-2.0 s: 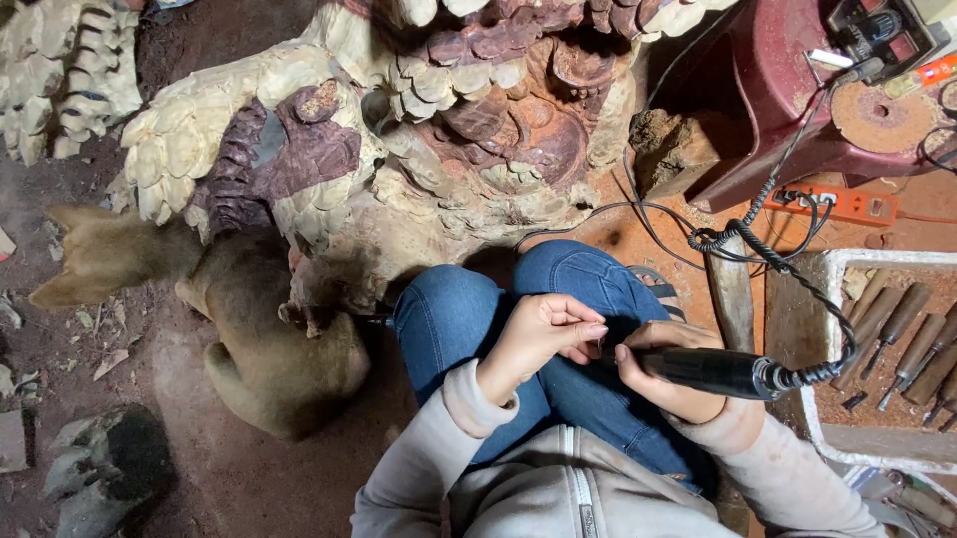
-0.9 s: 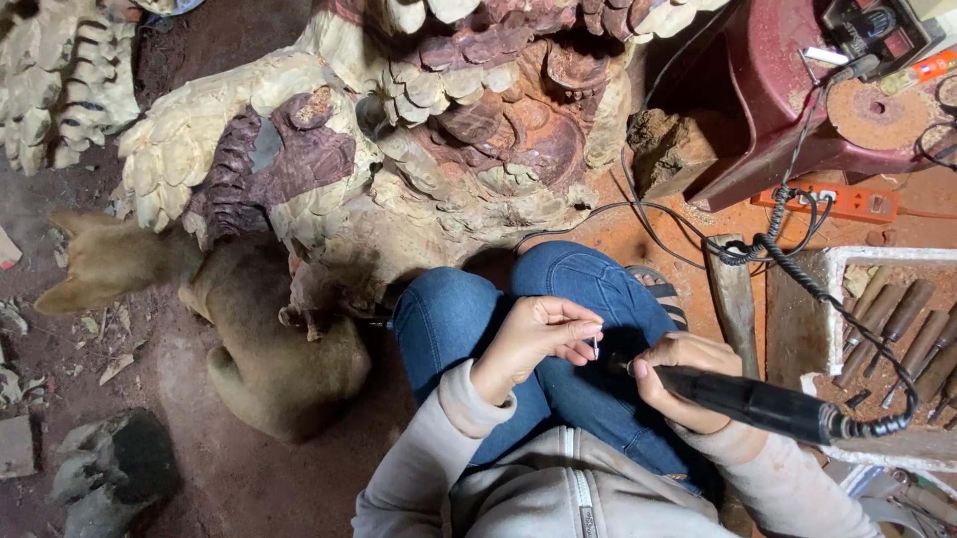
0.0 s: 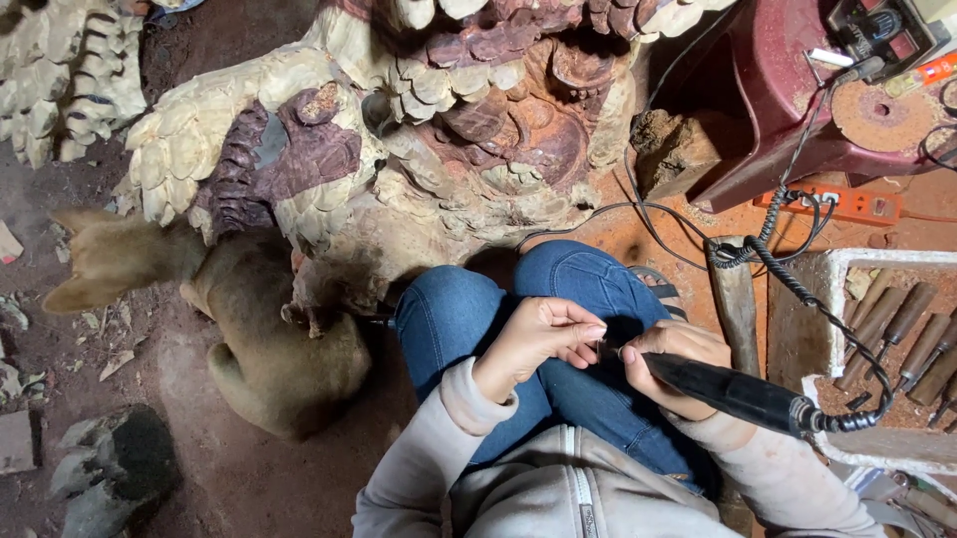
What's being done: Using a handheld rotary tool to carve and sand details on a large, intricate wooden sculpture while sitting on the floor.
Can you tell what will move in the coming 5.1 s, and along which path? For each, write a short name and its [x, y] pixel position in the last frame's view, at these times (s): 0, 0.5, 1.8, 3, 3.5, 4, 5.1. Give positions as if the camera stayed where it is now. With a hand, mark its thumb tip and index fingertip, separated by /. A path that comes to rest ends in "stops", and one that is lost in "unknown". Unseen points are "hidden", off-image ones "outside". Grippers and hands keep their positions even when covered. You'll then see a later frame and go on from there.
black corded rotary handpiece: [721, 390] [719, 404] [738, 387] [716, 397] [728, 378] [714, 382] [706, 376]
right hand: [624, 341]/[627, 358] [621, 354]/[627, 376] [633, 351]/[639, 369] [623, 355]/[630, 377] [625, 348]/[635, 365] stops

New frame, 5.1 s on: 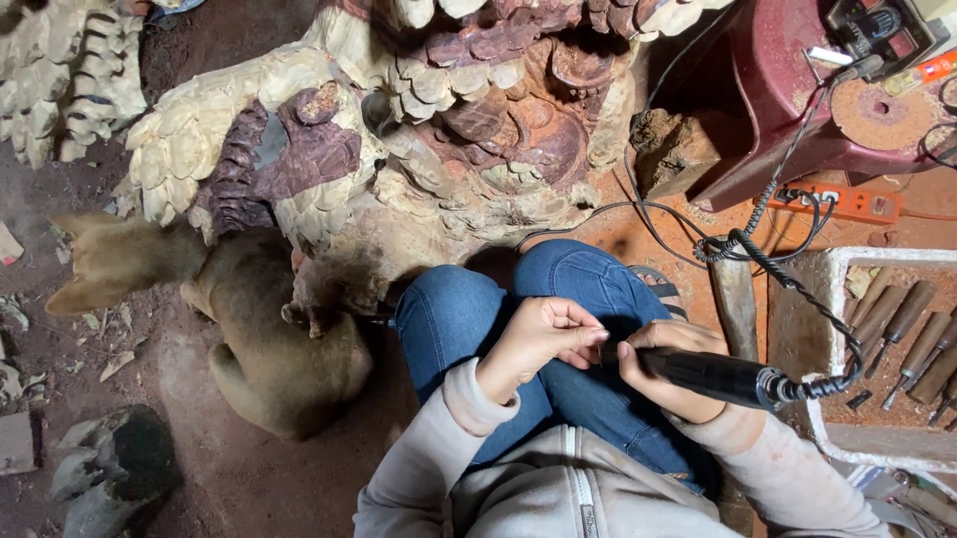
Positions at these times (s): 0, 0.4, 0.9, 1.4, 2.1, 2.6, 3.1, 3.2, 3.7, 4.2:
black corded rotary handpiece: [706, 375] [733, 405] [715, 405] [726, 407] [729, 404] [711, 413] [714, 409] [716, 406] [728, 414] [711, 400]
right hand: [622, 335]/[631, 359] [636, 368]/[646, 379] [622, 355]/[624, 374] [628, 357]/[634, 381] [634, 349]/[633, 371] [620, 356]/[625, 378] [623, 352]/[627, 372] [625, 353]/[627, 374] [628, 369]/[641, 381] [620, 351]/[623, 374]

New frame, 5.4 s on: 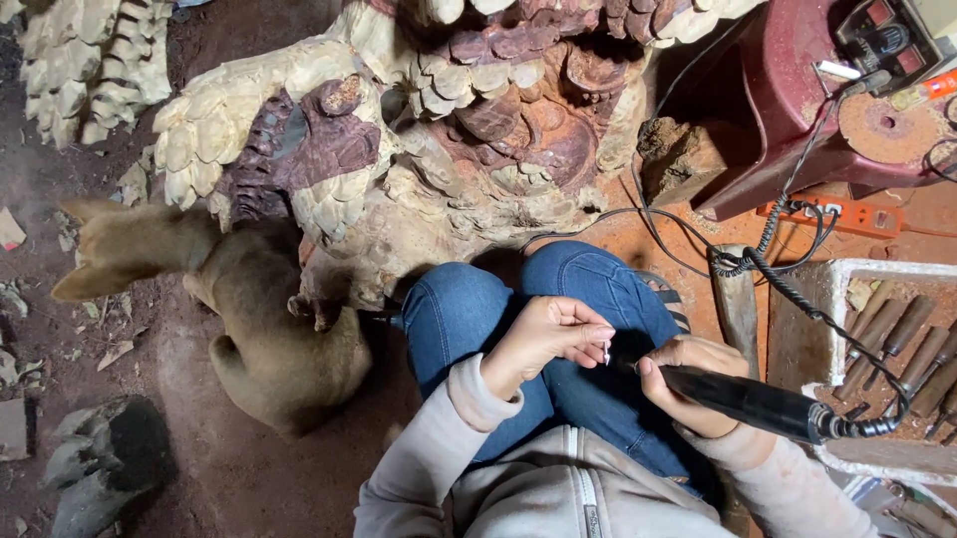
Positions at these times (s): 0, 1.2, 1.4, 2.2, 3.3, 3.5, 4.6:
black corded rotary handpiece: [739, 398] [722, 380] [731, 386] [722, 392] [734, 394] [734, 421] [708, 419]
right hand: [641, 352]/[644, 372] [630, 341]/[637, 358] [640, 344]/[645, 362] [634, 344]/[638, 366] [641, 345]/[643, 363] [637, 371]/[648, 382] [621, 360]/[628, 386]

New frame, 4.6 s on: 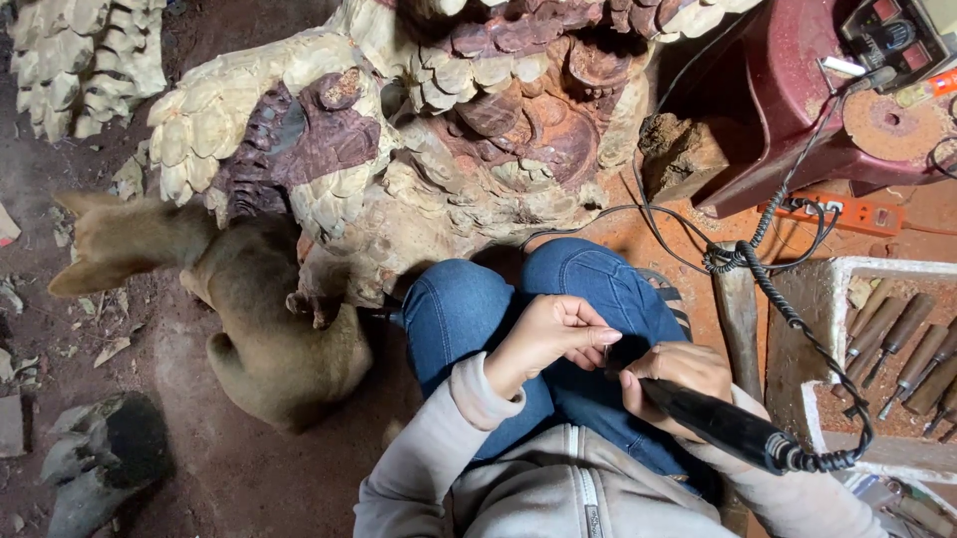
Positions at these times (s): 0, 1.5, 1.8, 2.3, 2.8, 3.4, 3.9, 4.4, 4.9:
black corded rotary handpiece: [712, 420] [744, 398] [740, 407] [717, 420] [721, 410] [718, 406] [754, 393] [712, 406] [731, 382]
right hand: [624, 360]/[631, 386] [649, 348]/[653, 370] [645, 355]/[646, 378] [626, 374]/[638, 386] [628, 365]/[641, 376] [626, 364]/[641, 377] [651, 355]/[661, 364] [620, 366]/[633, 378] [636, 343]/[646, 357]

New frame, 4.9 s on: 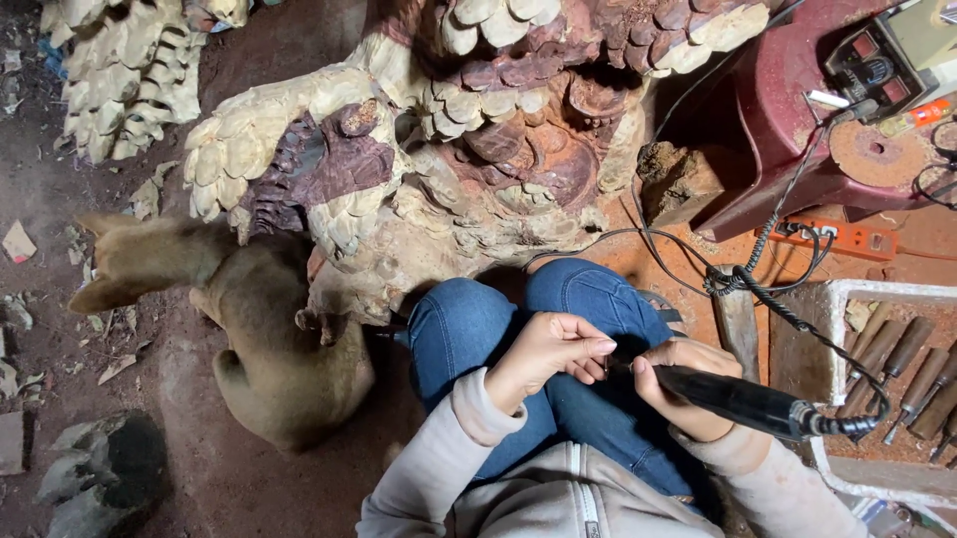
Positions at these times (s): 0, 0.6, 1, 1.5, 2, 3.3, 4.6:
black corded rotary handpiece: [730, 399] [730, 417] [721, 417] [722, 411] [729, 420] [712, 424] [690, 413]
right hand: [637, 359]/[647, 373] [635, 377]/[643, 385] [625, 377]/[635, 389] [627, 380]/[635, 388] [633, 385]/[641, 394] [625, 378]/[635, 389] [634, 346]/[640, 330]

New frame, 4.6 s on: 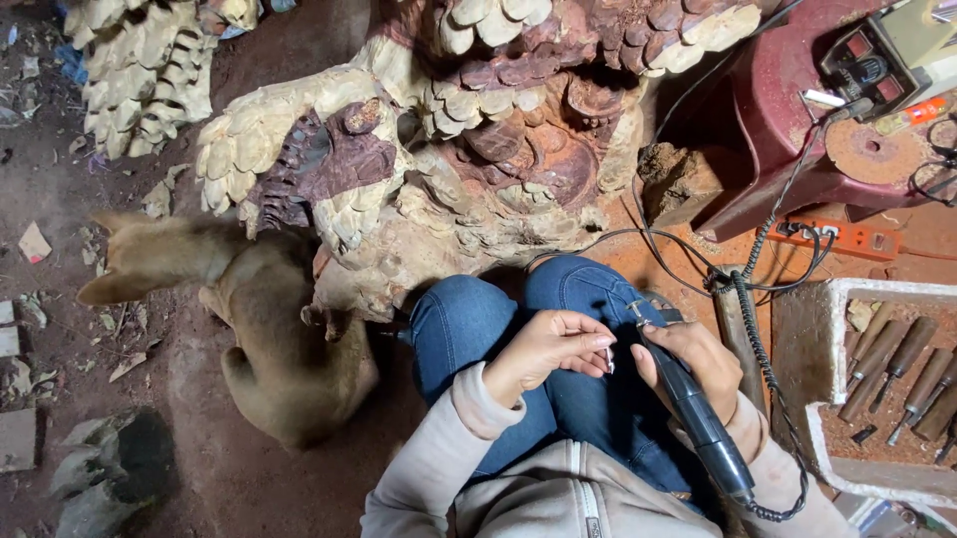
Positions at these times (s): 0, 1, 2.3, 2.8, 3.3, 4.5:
black corded rotary handpiece: [692, 411] outside hidden hidden [835, 371] [782, 417]
small metal carving bit: [609, 357] [713, 188] hidden hidden hidden hidden
teal electric die grinder: hidden hidden [444, 319] [457, 347] [476, 401] [567, 369]
left hand: [605, 341]/[610, 339] [710, 198]/[718, 187] [517, 262]/[510, 261] [456, 327]/[459, 318] [486, 430]/[467, 387] [558, 377]/[589, 386]
right hand: [637, 345]/[644, 329] [898, 490]/[905, 450] [858, 285]/[870, 295] unknown

